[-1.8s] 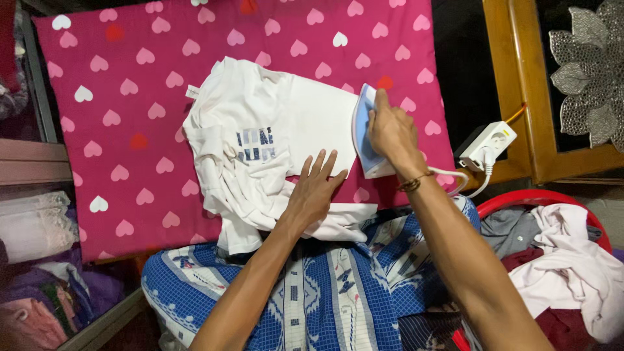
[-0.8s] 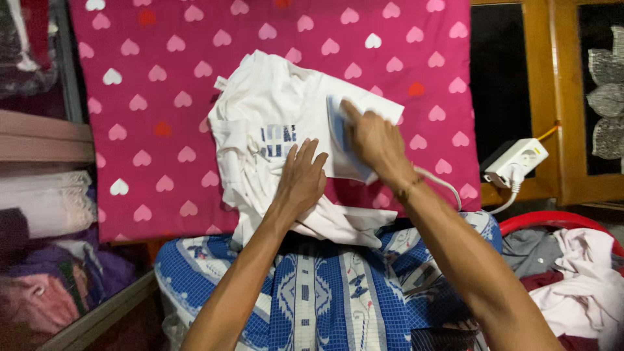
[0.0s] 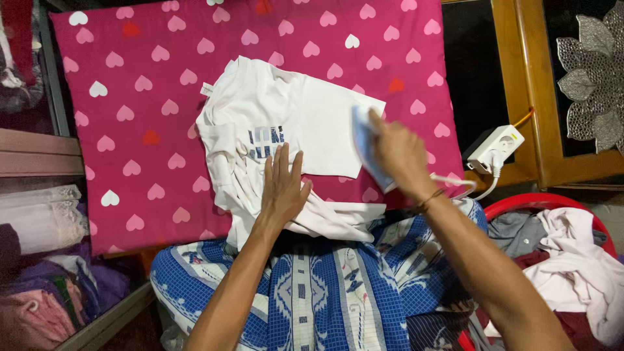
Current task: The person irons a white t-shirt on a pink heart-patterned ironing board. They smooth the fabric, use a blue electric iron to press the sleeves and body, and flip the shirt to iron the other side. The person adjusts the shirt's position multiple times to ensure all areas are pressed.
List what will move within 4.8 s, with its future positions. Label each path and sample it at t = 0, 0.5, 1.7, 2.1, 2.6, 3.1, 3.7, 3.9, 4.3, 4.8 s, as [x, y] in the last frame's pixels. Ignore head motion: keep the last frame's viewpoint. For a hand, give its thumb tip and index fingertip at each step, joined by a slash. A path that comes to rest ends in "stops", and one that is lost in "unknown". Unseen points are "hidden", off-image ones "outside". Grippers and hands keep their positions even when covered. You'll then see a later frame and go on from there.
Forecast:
white t-shirt: [278, 141] [278, 141] [269, 124] [274, 119] [273, 120] [245, 172] [261, 106] [263, 93] [264, 96] [265, 103]
blue and white electric iron: [376, 148] [439, 131] stops
left hand: [311, 182]/[298, 152] [297, 194]/[274, 161] [251, 131]/[257, 130] [271, 174]/[220, 143] [235, 142]/[232, 118] [167, 179]/[183, 179] [240, 71]/[219, 23] [288, 161]/[289, 132] [286, 180]/[286, 169] [277, 194]/[274, 187]
right hand: [377, 137]/[371, 111] [394, 134]/[408, 109] [344, 167]/[348, 159] [343, 173]/[342, 162] [349, 169]/[345, 158] [371, 151]/[367, 150] [367, 108]/[370, 104] [365, 130]/[380, 123] [352, 153]/[369, 147] [376, 163]/[384, 154]

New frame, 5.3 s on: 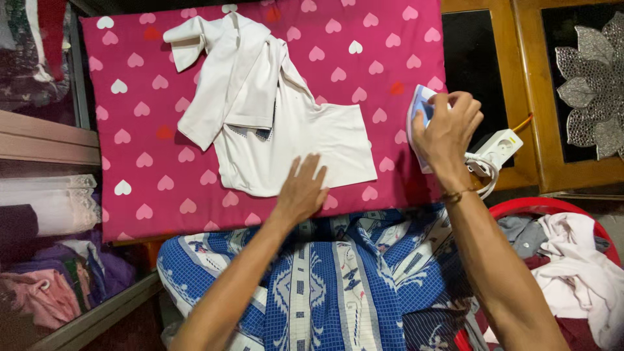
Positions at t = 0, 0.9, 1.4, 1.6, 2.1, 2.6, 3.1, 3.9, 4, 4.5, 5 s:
blue and white electric iron: [431, 129] [351, 156] [340, 169] [337, 143] [325, 177] [309, 184] [321, 193] [379, 157] [375, 159] [362, 147] [341, 145]
left hand: [329, 190]/[324, 165] [312, 186]/[291, 151] [312, 187]/[292, 150] [313, 187]/[293, 150] [297, 177]/[290, 151] [280, 176]/[264, 152] [280, 178]/[260, 153] [330, 192]/[316, 159] [329, 191]/[315, 159] [323, 190]/[310, 158] [314, 186]/[304, 156]
right hand: [418, 115]/[434, 104] [345, 144]/[341, 126] [332, 156]/[329, 138] [331, 130]/[331, 112] [316, 166]/[315, 146] [298, 179]/[295, 160] [316, 193]/[304, 170] [374, 142]/[375, 128] [369, 144]/[369, 126] [355, 130]/[357, 116] [334, 127]/[335, 111]

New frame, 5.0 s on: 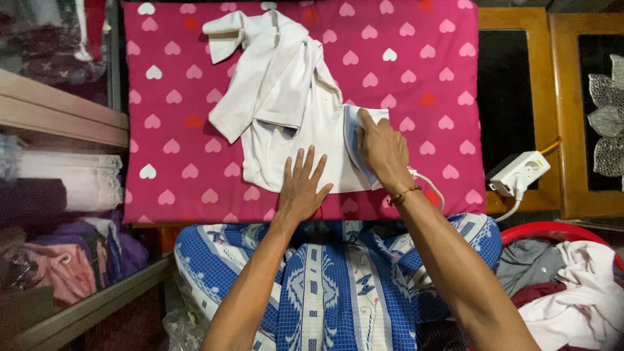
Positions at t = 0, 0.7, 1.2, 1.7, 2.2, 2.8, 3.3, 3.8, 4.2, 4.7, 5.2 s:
blue and white electric iron: [366, 146] [355, 159] [328, 177] [377, 180] [400, 173] [403, 164] [381, 148] [363, 148] [351, 174] [333, 186] [350, 195]
left hand: [331, 186]/[324, 155] [307, 178]/[309, 154] [287, 176]/[285, 150] [315, 182]/[303, 156] [338, 191]/[327, 159] [338, 191]/[324, 157] [336, 193]/[319, 153] [329, 193]/[314, 153] [315, 185]/[307, 151] [297, 173]/[299, 153] [295, 170]/[286, 151]
right hand: [360, 128]/[361, 112] [347, 142]/[349, 120] [316, 169]/[315, 148] [368, 166]/[368, 144] [395, 157]/[396, 143] [398, 146]/[399, 132] [376, 129]/[377, 115] [357, 131]/[358, 113] [342, 161]/[341, 140] [324, 183]/[323, 160] [339, 199]/[326, 174]

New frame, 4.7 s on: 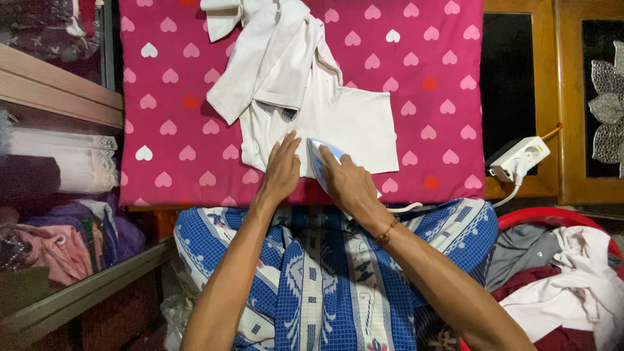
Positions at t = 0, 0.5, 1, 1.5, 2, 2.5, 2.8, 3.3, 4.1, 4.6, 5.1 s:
blue and white electric iron: [333, 171] [354, 182] [380, 177] [381, 166] [386, 142] [365, 134] [359, 134] [334, 160] [388, 147] [400, 138] [370, 130]
left hand: [296, 157]/[299, 138] [294, 155]/[286, 135] [335, 180]/[330, 148] [337, 180]/[334, 148] [336, 175]/[336, 150] [326, 170]/[324, 145] [314, 162]/[320, 143] [299, 154]/[305, 138] [334, 165]/[326, 143] [340, 172]/[331, 138] [338, 173]/[329, 139]
right hand: [324, 167]/[323, 143] [339, 184]/[326, 158] [369, 166]/[365, 146] [371, 152]/[369, 131] [376, 128]/[377, 108] [354, 121]/[355, 100] [351, 119]/[349, 99] [325, 143]/[335, 121] [386, 133]/[392, 112] [390, 122]/[394, 104] [357, 114]/[361, 91]

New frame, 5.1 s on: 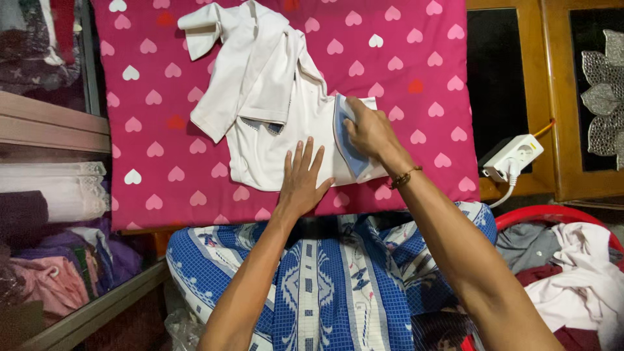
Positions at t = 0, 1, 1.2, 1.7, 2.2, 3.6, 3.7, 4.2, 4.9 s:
white t-shirt: [279, 102] [279, 102] [279, 102] [281, 100] [275, 98] [288, 104] [288, 110] [302, 139] [306, 135]
blue and white electric iron: [356, 139] [458, 141] [468, 136] [477, 141] stops
left hand: [331, 180]/[320, 146] [364, 185]/[360, 150] [355, 181]/[354, 151] [305, 174]/[303, 166] [289, 159]/[274, 137] [281, 150]/[281, 135] [278, 151]/[276, 138] [254, 88]/[286, 86] [257, 112]/[260, 110]
right hand: [346, 121]/[349, 97] [453, 125]/[457, 102] [459, 121]/[468, 96] [345, 182]/[346, 147] [351, 165]/[351, 170] [424, 103]/[408, 103] [424, 91]/[412, 90] [324, 162]/[346, 133] [382, 124]/[375, 130]

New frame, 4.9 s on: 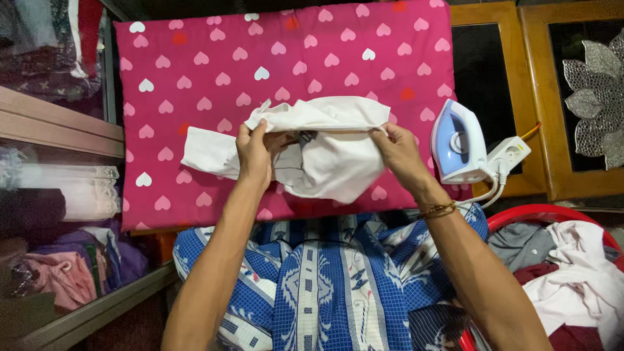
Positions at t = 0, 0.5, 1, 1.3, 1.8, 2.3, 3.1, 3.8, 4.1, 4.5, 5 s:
white t-shirt: [307, 146] [315, 157] [300, 155] [293, 157] [289, 161] [289, 161] [286, 164] [237, 129] [260, 126] [310, 151] [311, 167]
blue and white electric iron: [458, 144] [458, 144] [458, 144] [465, 141] [511, 110] [517, 115] [500, 119] stops
left hand: [262, 123]/[264, 122] [316, 152]/[339, 136] [285, 171]/[277, 153] [345, 189]/[346, 140] [454, 170]/[456, 144] [477, 168]/[484, 142] [345, 162]/[342, 156] [197, 95]/[206, 90] [203, 89]/[211, 88] [254, 169]/[259, 160] [286, 217]/[283, 173]
right hand: [375, 133]/[369, 139] [349, 198]/[347, 188] [392, 172]/[397, 162] [453, 128]/[480, 110] [508, 127]/[531, 116] [490, 138]/[502, 127] [416, 152]/[428, 145] [268, 170]/[253, 142] [311, 111]/[312, 102] [381, 140]/[378, 135] [374, 204]/[366, 181]

